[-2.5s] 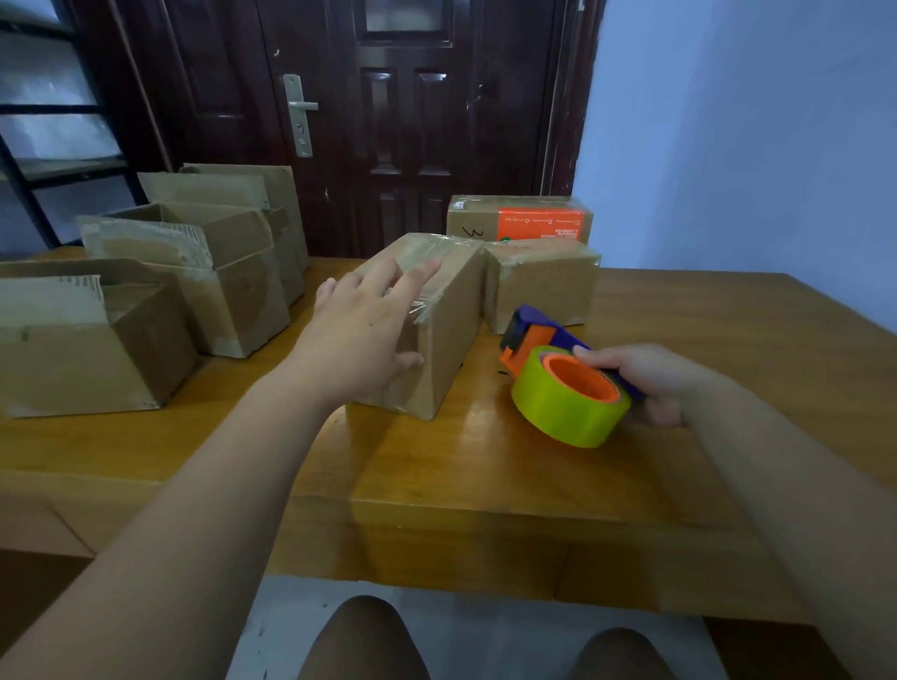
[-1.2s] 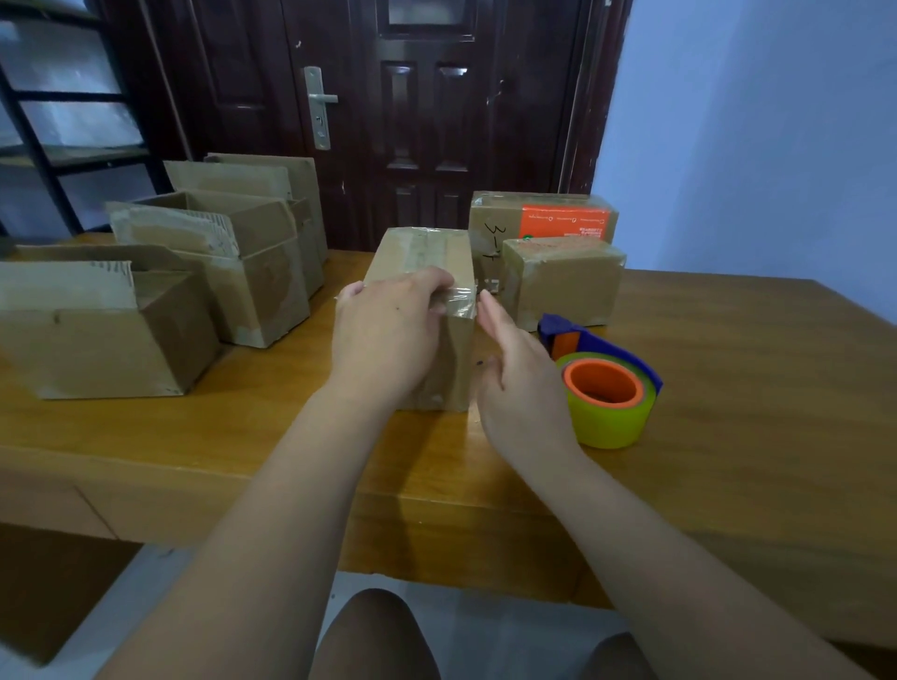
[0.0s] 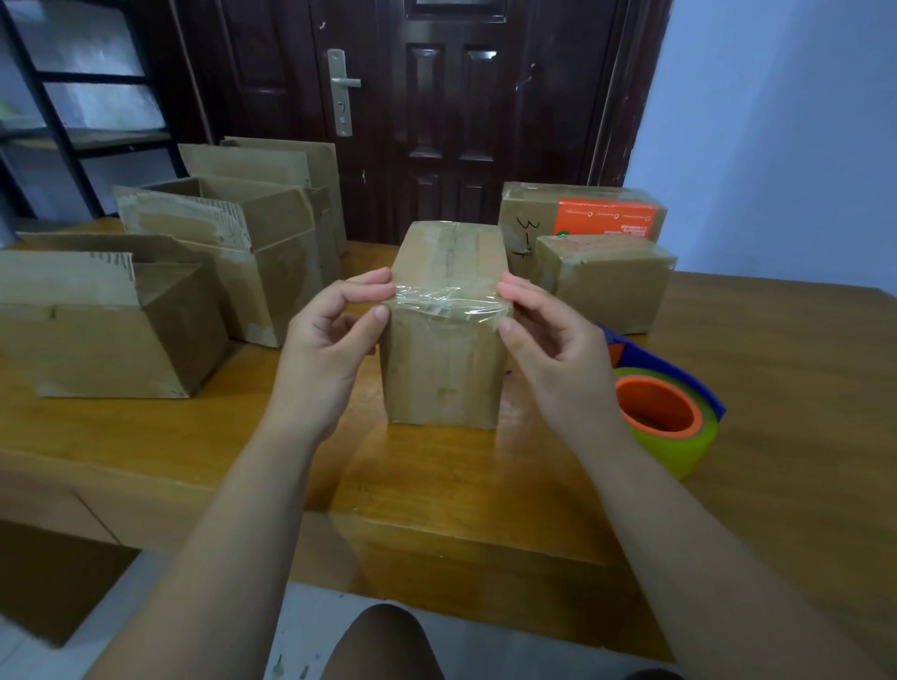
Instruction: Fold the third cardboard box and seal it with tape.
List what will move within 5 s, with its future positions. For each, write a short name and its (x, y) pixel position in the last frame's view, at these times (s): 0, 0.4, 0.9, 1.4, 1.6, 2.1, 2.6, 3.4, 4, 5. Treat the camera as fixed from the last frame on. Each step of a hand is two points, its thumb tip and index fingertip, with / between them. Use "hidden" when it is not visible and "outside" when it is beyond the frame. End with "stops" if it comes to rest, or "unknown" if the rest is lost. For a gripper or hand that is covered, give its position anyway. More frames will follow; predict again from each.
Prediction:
cardboard box with white shipping label: (446, 325) (447, 326) (447, 326) (446, 325) (448, 327) (450, 325) (449, 325) (431, 325) (565, 342) (565, 300)
blue and orange tape dispenser with yellow tape: (659, 407) (659, 407) (659, 407) (659, 407) (659, 407) (659, 407) (659, 407) (640, 402) (782, 415) (781, 417)
left hand: (383, 306)/(396, 286) (397, 313)/(395, 299) (398, 268)/(400, 295) (435, 308)/(416, 275) (432, 314)/(427, 268) (444, 302)/(427, 270) (445, 312)/(428, 273) (489, 333)/(472, 265) (626, 340)/(652, 277) (623, 294)/(636, 247)
right hand: (500, 321)/(496, 279) (487, 317)/(492, 291) (482, 320)/(492, 293) (452, 302)/(450, 272) (460, 318)/(455, 277) (479, 304)/(468, 283) (474, 311)/(469, 282) (670, 401)/(665, 386) (816, 416)/(825, 373) (604, 397)/(592, 395)

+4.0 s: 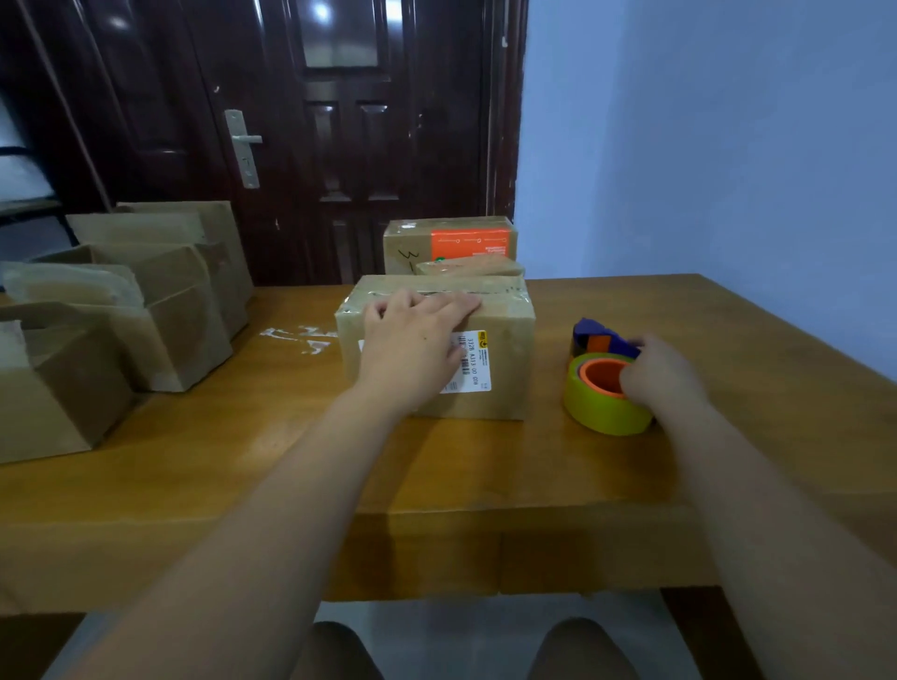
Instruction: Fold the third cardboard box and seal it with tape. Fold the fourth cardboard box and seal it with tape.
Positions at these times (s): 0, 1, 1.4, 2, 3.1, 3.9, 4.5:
cardboard box with white shipping label: (437, 348) (444, 311) (459, 311) (453, 307) (444, 298) stops
small plain cardboard box: outside outside outside outside outside (11, 390) (308, 402)
left hand: (464, 336)/(474, 286) (471, 302)/(474, 264) (497, 304)/(489, 262) (480, 318)/(465, 257) outside outside (246, 345)/(245, 367)
right hand: (623, 373)/(629, 341) (470, 386)/(462, 386) (478, 386)/(467, 379) (473, 382)/(463, 385) (62, 365)/(53, 317) (57, 377)/(68, 322) (361, 321)/(362, 357)

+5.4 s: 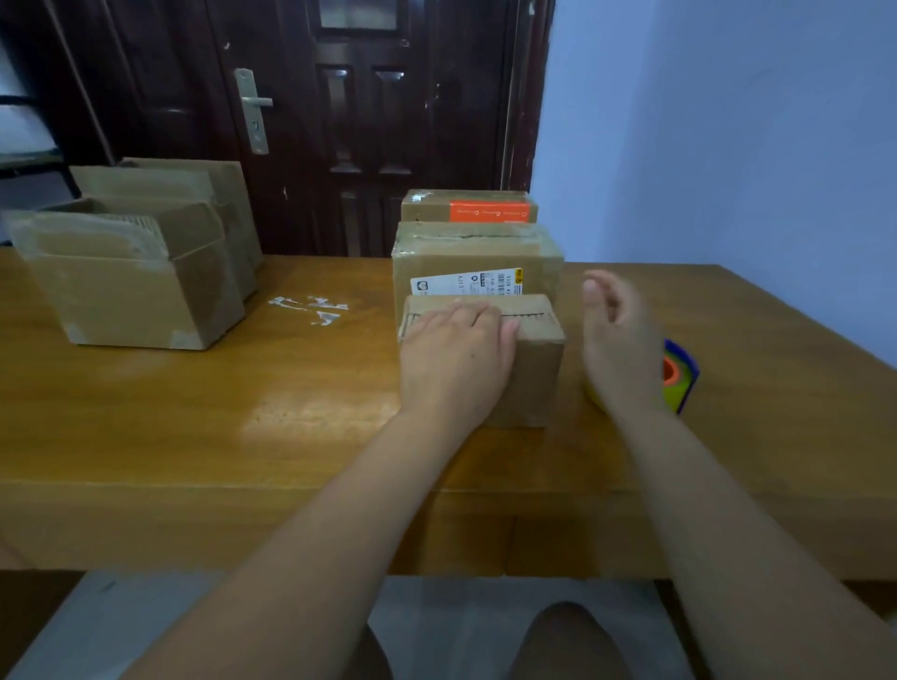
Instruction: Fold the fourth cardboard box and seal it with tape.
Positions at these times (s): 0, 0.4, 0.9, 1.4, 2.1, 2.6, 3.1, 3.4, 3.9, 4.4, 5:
blue and orange tape dispenser with yellow tape: (677, 376) (635, 365) (621, 300) (552, 211) (504, 241) (489, 243) (458, 247) (465, 234) (469, 238) (457, 238) (461, 241)
left hand: (505, 315)/(490, 313) (504, 316)/(488, 318) (505, 312)/(488, 318) (491, 298)/(484, 320) (444, 226)/(453, 229) (393, 255)/(402, 251) (382, 312)/(391, 304) (378, 317)/(387, 306) (390, 326)/(399, 313) (386, 319)/(396, 317) (385, 316)/(357, 295)
right hand: (590, 281)/(589, 266) (664, 369)/(675, 379) (626, 292)/(616, 298) (575, 173)/(565, 204) (502, 235)/(528, 200) (484, 218)/(489, 187) (433, 220)/(438, 179) (473, 216)/(483, 180) (476, 219)/(483, 178) (467, 226)/(478, 172) (469, 226)/(481, 178)

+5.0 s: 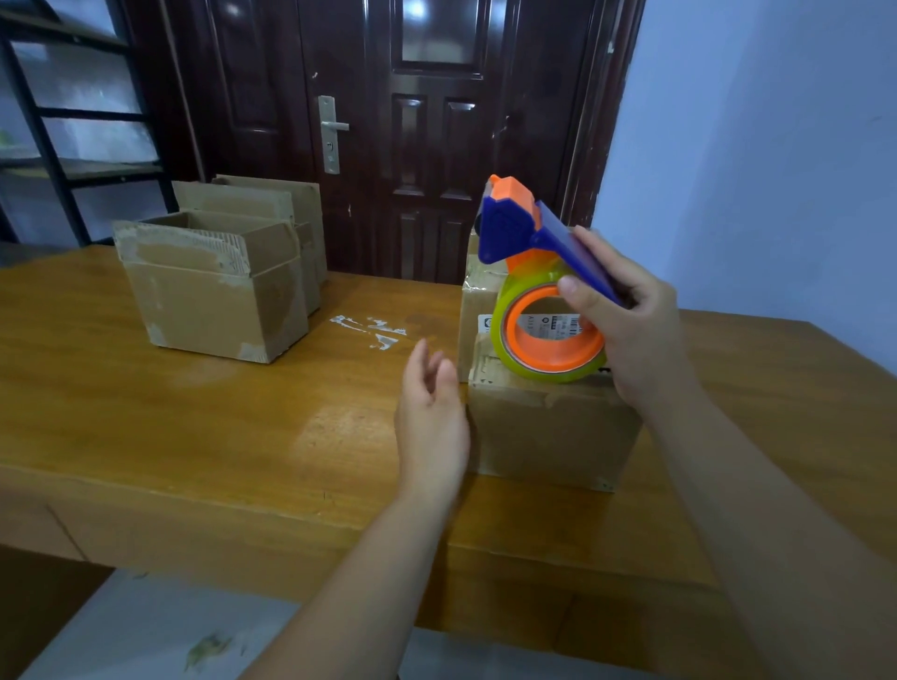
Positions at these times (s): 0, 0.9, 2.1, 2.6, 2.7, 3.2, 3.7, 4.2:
blue and orange tape dispenser with yellow tape: (547, 287) (534, 288) (670, 310) (685, 299) (685, 302) (723, 328) (743, 364) (720, 397)
small plain cardboard box: (551, 416) (552, 411) (565, 412) stops
left hand: (455, 356)/(427, 329) (491, 366)/(491, 348) (520, 363)/(518, 329) (523, 368)/(523, 333) (522, 366)/(522, 331) (524, 365)/(520, 330) (526, 365)/(528, 334) (548, 366)/(522, 338)
right hand: (561, 275)/(577, 225) (538, 272)/(541, 216) (675, 305)/(644, 242) (705, 304)/(704, 246) (706, 302)/(701, 244) (740, 321)/(718, 257) (761, 358)/(743, 297) (738, 395)/(732, 337)

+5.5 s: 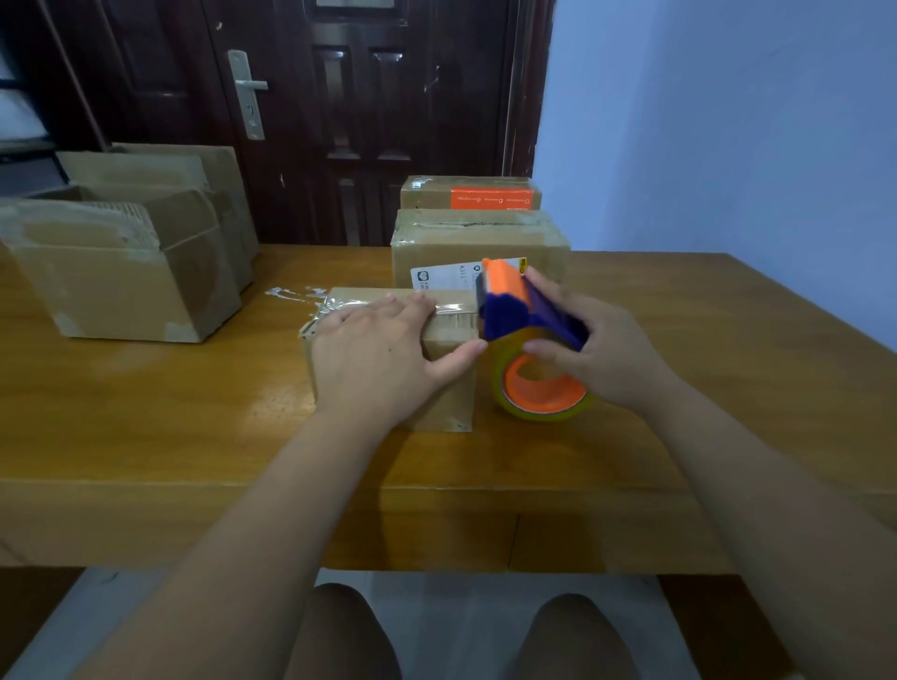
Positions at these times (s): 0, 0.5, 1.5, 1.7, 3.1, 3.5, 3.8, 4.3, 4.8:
blue and orange tape dispenser with yellow tape: (533, 342) (581, 342) (590, 339) (592, 329) hidden hidden hidden (626, 372) (629, 346)
small plain cardboard box: (395, 359) (396, 360) (387, 358) (385, 356) (387, 355) (391, 358) (404, 380) (459, 388) (451, 391)
left hand: (484, 334)/(426, 301) (481, 333)/(425, 313) (498, 375)/(474, 317) (494, 366)/(471, 327) (482, 283)/(457, 294) (481, 301)/(463, 297) (475, 359)/(468, 317) (467, 382)/(515, 341) (609, 315)/(567, 294)
right hand: (516, 340)/(522, 260) (569, 347)/(565, 258) (530, 336)/(497, 282) (527, 328)/(496, 290) unknown

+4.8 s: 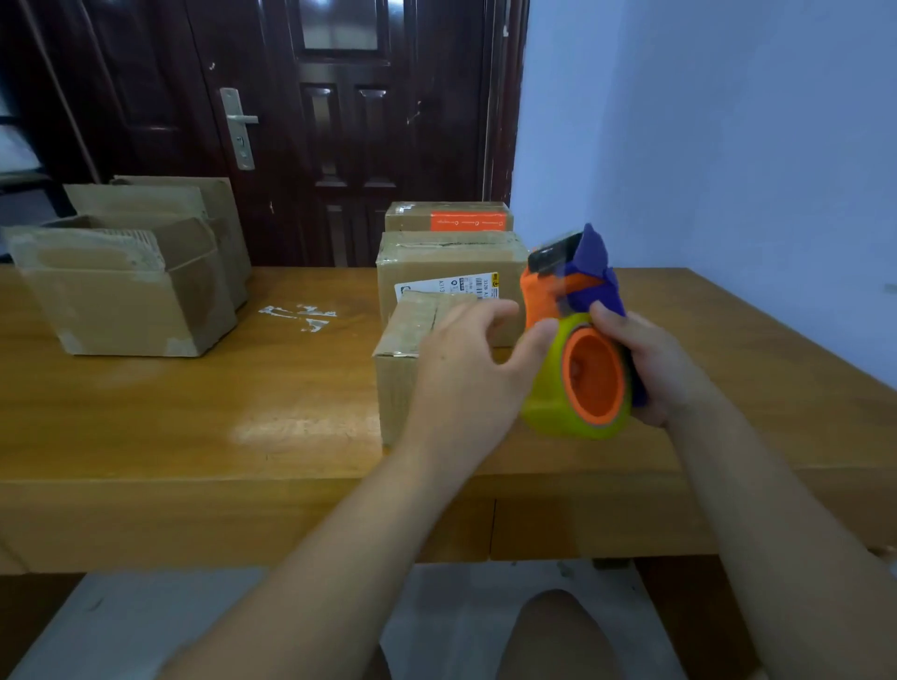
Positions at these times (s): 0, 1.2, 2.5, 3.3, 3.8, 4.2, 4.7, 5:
blue and orange tape dispenser with yellow tape: (579, 344) (560, 301) (532, 343) (534, 356) (525, 376) (528, 378) (523, 380) (509, 384)
left hand: (554, 314)/(524, 300) (450, 287)/(437, 271) (352, 325)/(361, 337) (363, 325)/(363, 343) (368, 338)/(371, 368) (372, 342)/(386, 355) (381, 414)/(372, 347) (415, 393)/(368, 313)
right hand: (584, 309)/(558, 318) (548, 325)/(586, 203) (512, 375)/(526, 285) (513, 371)/(520, 298) (517, 379)/(517, 314) (513, 380)/(511, 316) (507, 372)/(506, 316) (497, 372)/(495, 331)

